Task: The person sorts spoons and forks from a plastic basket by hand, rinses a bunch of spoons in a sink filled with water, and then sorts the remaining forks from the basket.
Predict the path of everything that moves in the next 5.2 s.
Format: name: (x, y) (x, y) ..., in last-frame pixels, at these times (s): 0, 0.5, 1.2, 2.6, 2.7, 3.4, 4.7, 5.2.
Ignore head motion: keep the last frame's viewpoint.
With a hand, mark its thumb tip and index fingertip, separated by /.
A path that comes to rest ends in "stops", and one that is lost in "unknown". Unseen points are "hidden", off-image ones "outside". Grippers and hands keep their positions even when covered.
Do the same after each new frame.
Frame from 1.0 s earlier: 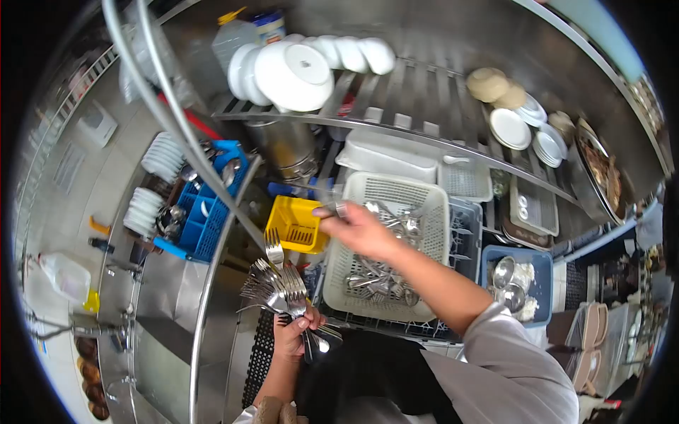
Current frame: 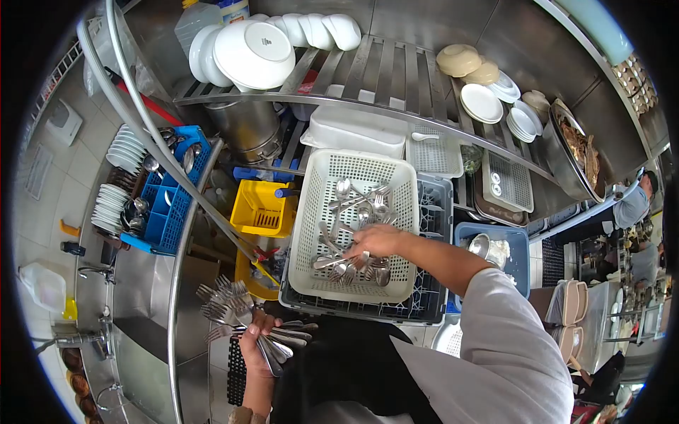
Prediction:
large bunch of metal forks: (250, 323) (244, 330) (245, 326) (229, 321) (230, 322) (242, 358) (239, 350) (233, 358)
small bunch of metal spoons and forks: (355, 255) (364, 235) (358, 253) (373, 264) (353, 229) (353, 216) (334, 237) (342, 244)
left hand: (255, 322)/(256, 325) (248, 326)/(250, 330) (248, 322)/(251, 328) (233, 318)/(236, 318) (235, 319)/(237, 318) (243, 352)/(250, 359) (239, 344)/(243, 341) (238, 351)/(244, 355)
right hand: (365, 252)/(358, 255) (363, 235)/(356, 232) (360, 249)/(356, 241) (361, 263)/(368, 272) (348, 235)/(355, 233) (357, 214)/(350, 218) (339, 229)/(326, 230) (342, 235)/(331, 235)

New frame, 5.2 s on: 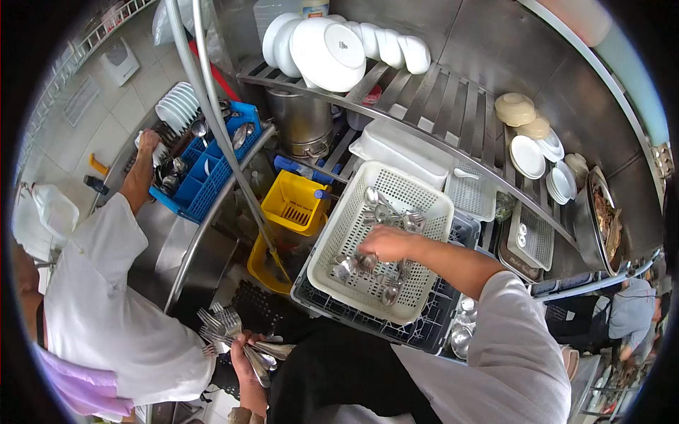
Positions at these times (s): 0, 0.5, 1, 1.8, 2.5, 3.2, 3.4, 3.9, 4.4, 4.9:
large bunch of metal forks: (236, 338) (238, 328) (242, 332) (249, 320) (209, 246) (233, 221) (239, 217) (233, 221) (222, 227) (224, 233)
small bunch of metal spoons and forks: (370, 259) (371, 278) (405, 199) (399, 265) (393, 289) (377, 267) (392, 257) (411, 218) (399, 232) (418, 191)
left hand: (242, 333)/(247, 338) (242, 323)/(247, 329) (245, 325)/(251, 333) (249, 313)/(254, 319) (216, 247)/(219, 250) (240, 220)/(240, 227) (248, 216)/(247, 223) (239, 221)/(241, 227) (226, 227)/(228, 234) (229, 233)/(231, 238)
right hand: (372, 250)/(362, 247) (374, 263)/(362, 272) (383, 204)/(378, 181) (396, 241)/(395, 246) (392, 270)/(388, 271) (375, 274)/(381, 265) (381, 260)/(385, 256) (401, 213)/(408, 220) (386, 229)/(389, 234) (417, 201)/(418, 192)

